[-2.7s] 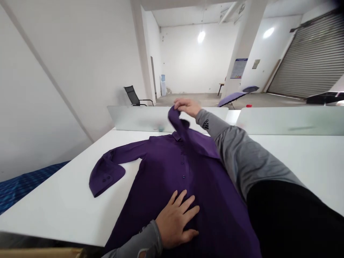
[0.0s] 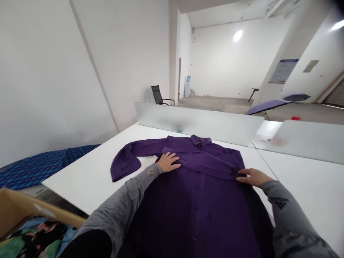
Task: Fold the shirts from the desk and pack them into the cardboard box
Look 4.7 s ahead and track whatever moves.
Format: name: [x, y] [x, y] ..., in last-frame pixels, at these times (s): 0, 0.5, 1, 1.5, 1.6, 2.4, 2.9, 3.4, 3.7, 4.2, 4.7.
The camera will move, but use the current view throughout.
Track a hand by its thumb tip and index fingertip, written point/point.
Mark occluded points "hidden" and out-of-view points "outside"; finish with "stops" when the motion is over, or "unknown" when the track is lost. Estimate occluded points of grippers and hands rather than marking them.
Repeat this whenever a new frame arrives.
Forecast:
purple button-up shirt: [195, 193] [194, 190] [194, 191] [206, 196] [199, 193] [198, 196] stops
left hand: [178, 166]/[179, 158] [152, 163]/[150, 156] [116, 122]/[117, 123] [210, 114]/[209, 122] [197, 124]/[196, 130] [168, 152]/[169, 144] [178, 156]/[177, 150] [178, 155]/[177, 149] [178, 156]/[176, 149] [178, 154]/[175, 148] [185, 228]/[185, 202]

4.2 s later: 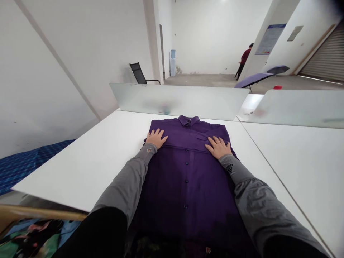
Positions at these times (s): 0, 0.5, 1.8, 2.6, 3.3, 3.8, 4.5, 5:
purple button-up shirt: [187, 171] [187, 171] [187, 180] [187, 176] [188, 210] [192, 169] [188, 148] [190, 178]
left hand: [167, 136]/[163, 130] [177, 199]/[176, 179] outside [115, 231]/[111, 223] outside/[100, 227] [117, 153]/[122, 150] [160, 162]/[164, 150] [142, 193]/[154, 181]
right hand: [206, 145]/[207, 137] [198, 193]/[194, 175] outside unknown

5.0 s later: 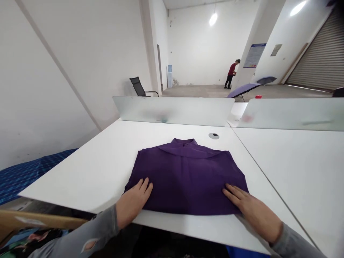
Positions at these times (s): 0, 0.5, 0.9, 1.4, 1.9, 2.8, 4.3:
purple button-up shirt: [185, 179] [187, 181] [186, 183] [184, 182] [184, 178] [154, 175] [136, 191]
left hand: [141, 194]/[152, 183] [176, 155]/[179, 149] [180, 158]/[181, 150] [190, 182]/[191, 168] [188, 200]/[190, 183] [145, 210]/[147, 192] outside/[86, 233]
right hand: [241, 200]/[222, 188] [205, 153]/[199, 145] [195, 161]/[192, 153] [227, 166]/[229, 163] [208, 161]/[206, 151] [154, 176]/[153, 165] [147, 180]/[145, 177]

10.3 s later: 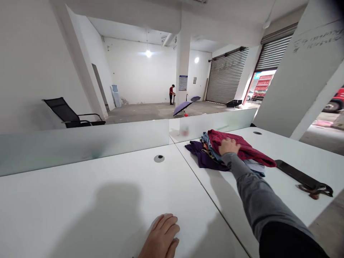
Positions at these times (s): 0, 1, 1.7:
red plaid shirt: [239, 148] [60, 243] [68, 233]
left hand: [172, 239]/[180, 232] [97, 232]/[104, 218] [125, 230]/[131, 211]
right hand: [219, 143]/[219, 143] [131, 224]/[134, 226] [165, 190]/[168, 191]

